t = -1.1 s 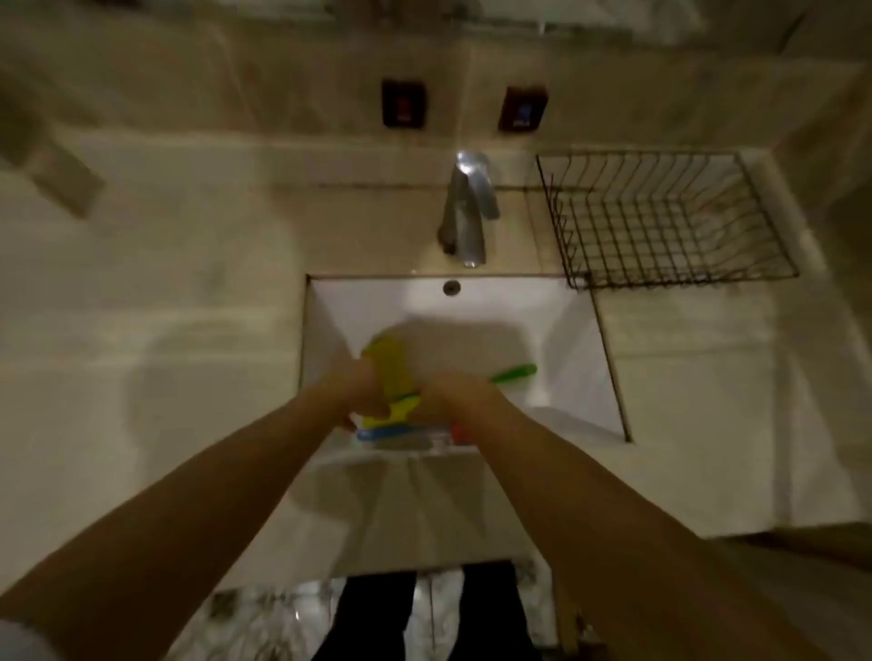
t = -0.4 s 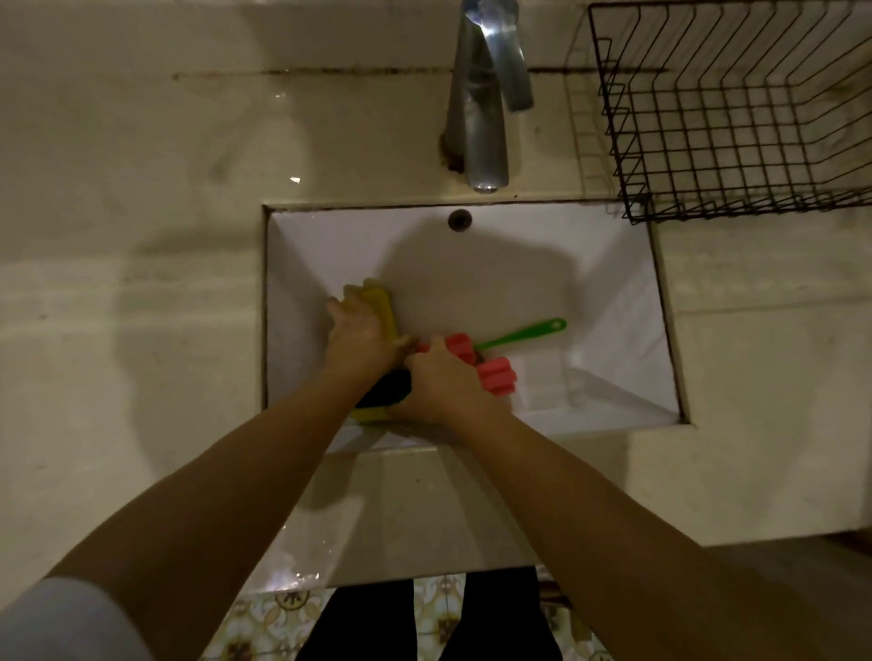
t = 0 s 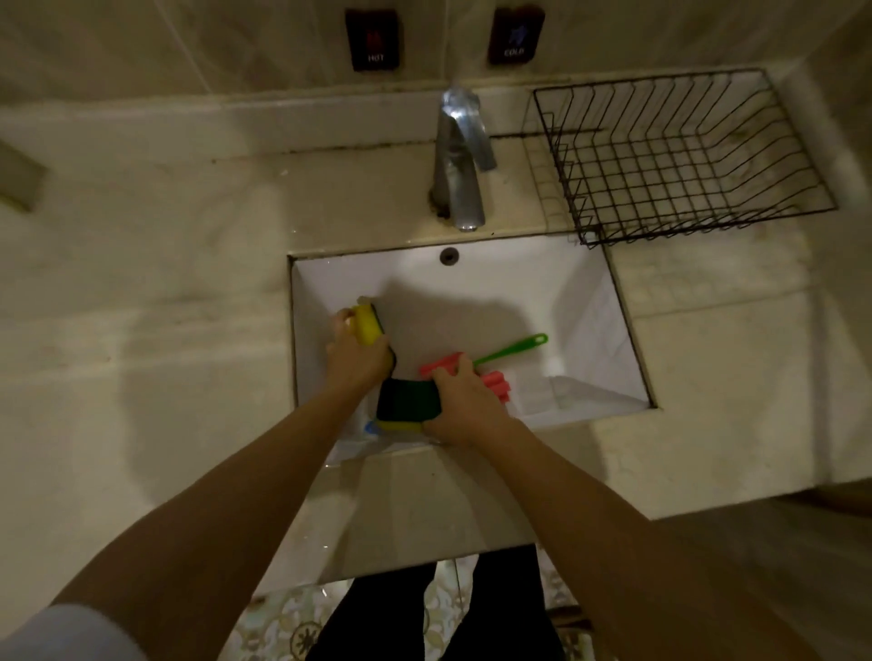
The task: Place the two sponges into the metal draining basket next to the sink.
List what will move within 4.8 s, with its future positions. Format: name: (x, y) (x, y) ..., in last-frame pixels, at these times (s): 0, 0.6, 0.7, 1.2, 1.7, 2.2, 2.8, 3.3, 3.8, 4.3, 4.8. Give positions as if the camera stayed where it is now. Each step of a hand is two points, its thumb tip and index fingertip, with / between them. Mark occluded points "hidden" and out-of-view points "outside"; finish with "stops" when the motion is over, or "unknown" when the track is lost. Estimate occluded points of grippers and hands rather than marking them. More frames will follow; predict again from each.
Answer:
green and yellow sponge: (371, 331) (391, 343) (404, 344) (437, 329) (525, 301) (612, 204) (614, 203) (616, 198) (619, 125) (604, 130) (610, 128)
green and yellow sponge: (409, 403) (473, 382) (489, 374) (509, 358) (593, 332) (677, 156) (582, 156) (585, 153) (591, 160) (596, 167) (596, 167)
left hand: (385, 335)/(356, 308) (389, 352)/(392, 336) (400, 359)/(404, 331) (470, 381)/(429, 336) (550, 353)/(520, 308) (608, 231)/(615, 159) (612, 218)/(613, 163) (618, 207)/(619, 157) (614, 137)/(620, 83) (598, 143)/(602, 88) (598, 137)/(608, 77)
right hand: (419, 425)/(437, 391) (483, 414)/(501, 364) (500, 406)/(516, 358) (505, 398)/(538, 362) (604, 373)/(619, 327) (707, 181)/(694, 132) (606, 171)/(586, 145) (604, 173)/(587, 137) (659, 192)/(652, 166) (656, 186)/(652, 158) (655, 194)/(649, 165)

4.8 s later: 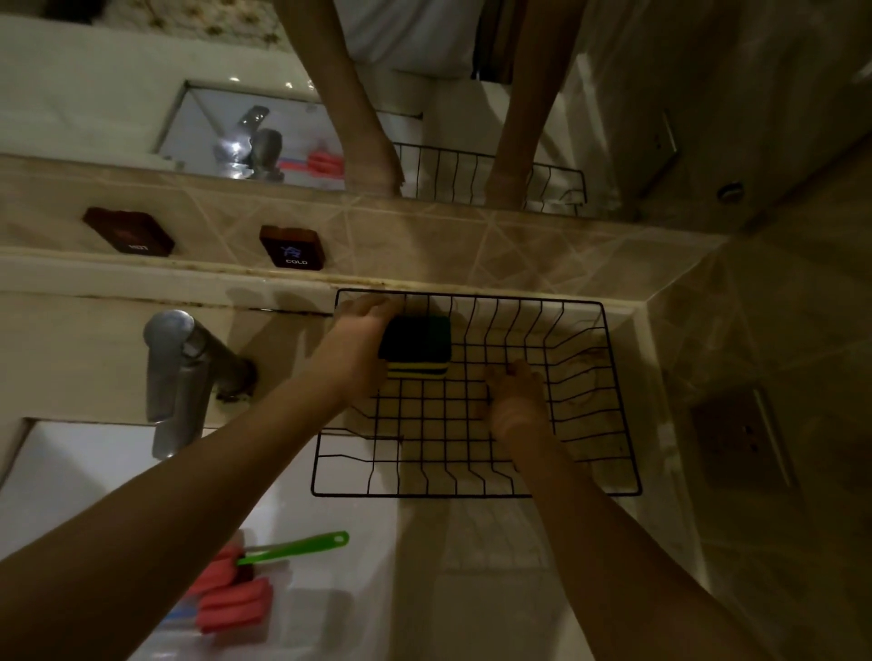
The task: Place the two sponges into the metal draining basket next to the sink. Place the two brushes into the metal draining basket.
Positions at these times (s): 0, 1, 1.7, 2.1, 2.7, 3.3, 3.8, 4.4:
red sponge brush with green handle: (255, 556) (255, 556) (264, 559) (269, 527) (333, 568) (438, 428) (441, 392) (446, 392)
red sponge brush with blue handle: (196, 611) (196, 611) (196, 611) (175, 595) (213, 597) (333, 490) (371, 467) (458, 478)
left hand: (384, 357)/(403, 298) (112, 634)/(136, 600) (147, 633)/(152, 627) (116, 641)/(128, 624) outside (338, 544)/(328, 545) (388, 498)/(381, 500) (485, 496)/(484, 501)
right hand: (483, 405)/(490, 368) (277, 603)/(283, 570) (300, 564)/(296, 546) (284, 575)/(279, 579) (321, 643)/(315, 652) (498, 469)/(480, 437) (479, 396)/(469, 387) (499, 379)/(493, 373)

